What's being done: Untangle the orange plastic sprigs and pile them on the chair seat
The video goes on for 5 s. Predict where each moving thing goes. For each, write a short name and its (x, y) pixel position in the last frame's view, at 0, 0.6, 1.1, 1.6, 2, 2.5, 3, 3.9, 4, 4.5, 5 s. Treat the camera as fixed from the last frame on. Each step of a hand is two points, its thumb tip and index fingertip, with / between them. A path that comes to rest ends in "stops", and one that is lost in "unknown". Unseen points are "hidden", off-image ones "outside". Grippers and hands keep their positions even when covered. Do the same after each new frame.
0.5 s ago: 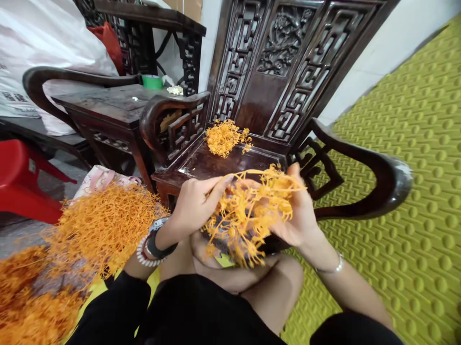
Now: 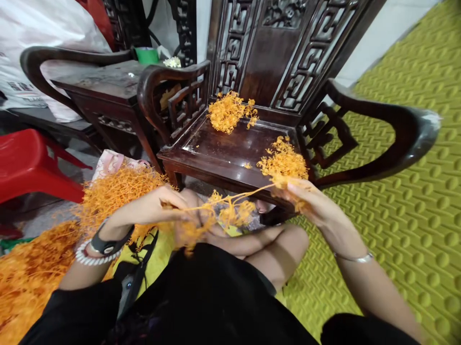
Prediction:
orange plastic sprig: (223, 211) (237, 210) (229, 246) (240, 231) (239, 212) (246, 219) (247, 224) (242, 205) (241, 209) (257, 220) (253, 221)
left hand: (191, 217)/(190, 225) (232, 215)/(230, 196) (230, 229)/(222, 246) (241, 231)/(226, 249) (241, 196)/(239, 215) (257, 210)/(244, 225) (246, 217)/(229, 231) (249, 200)/(239, 213) (250, 203)/(240, 217) (256, 217)/(241, 234) (248, 216)/(235, 231)
right hand: (281, 184)/(285, 198) (238, 197)/(240, 190) (259, 186)/(262, 212) (328, 177)/(281, 212) (295, 186)/(260, 175) (285, 177)/(262, 198) (394, 172)/(349, 200) (265, 166)/(253, 169) (255, 164)/(248, 168) (347, 172)/(305, 199) (403, 152)/(347, 185)

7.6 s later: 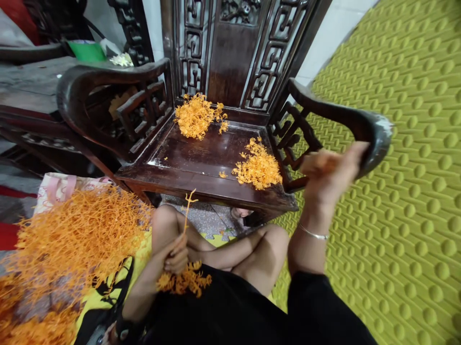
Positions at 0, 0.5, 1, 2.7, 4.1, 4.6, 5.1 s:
orange plastic sprig: (184, 264) (200, 240) (206, 236) (200, 259) (202, 250) (205, 256) (212, 267)
left hand: (186, 237)/(175, 254) (188, 202)/(185, 216) (178, 200)/(186, 209) (178, 236)/(187, 206) (174, 214)/(170, 202) (183, 207)/(177, 185) (208, 224)/(209, 203)
right hand: (358, 140)/(325, 172) (252, 162)/(252, 162) (209, 218)/(212, 222) (222, 223)/(226, 224) (217, 241)/(215, 249) unknown

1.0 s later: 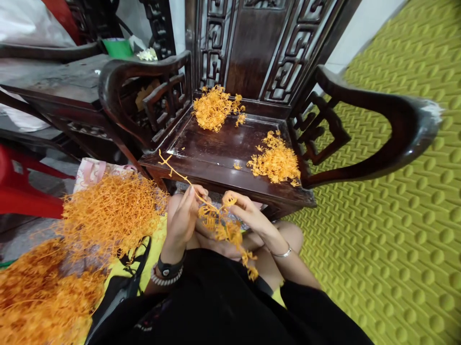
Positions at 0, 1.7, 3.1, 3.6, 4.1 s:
orange plastic sprig: (220, 220) (213, 241) (216, 232) (218, 237) (225, 246)
left hand: (195, 185)/(202, 194) (194, 216)/(203, 191) (192, 196)/(189, 185) (200, 192)/(195, 171) (224, 207)/(225, 189)
right hand: (224, 204)/(226, 208) (235, 212)/(239, 214) (229, 226)/(227, 235) unknown

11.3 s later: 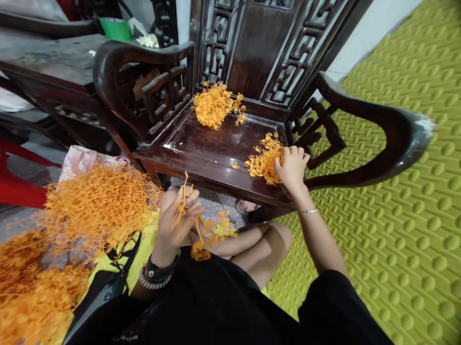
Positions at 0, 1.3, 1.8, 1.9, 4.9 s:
orange plastic sprig: (202, 225) (214, 225) (210, 224) (205, 223) hidden
left hand: (187, 187)/(184, 199) (212, 206)/(209, 221) (205, 204)/(200, 216) (202, 204)/(199, 216) unknown
right hand: (275, 158)/(275, 155) (237, 193)/(234, 193) (213, 204)/(199, 220) (207, 220)/(200, 218) (293, 153)/(283, 143)

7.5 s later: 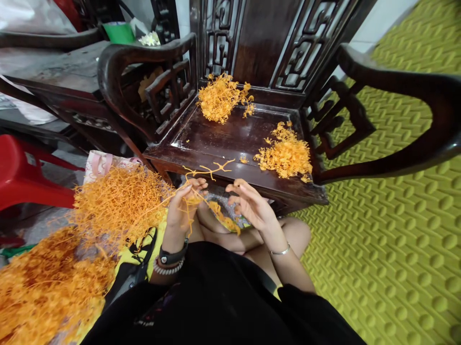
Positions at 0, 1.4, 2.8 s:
orange plastic sprig: (196, 194) (201, 251) (225, 261)
left hand: (191, 185)/(194, 182) (191, 215)/(195, 249) unknown
right hand: (240, 186)/(234, 188) (302, 219)/(282, 232) (380, 273)/(352, 271)

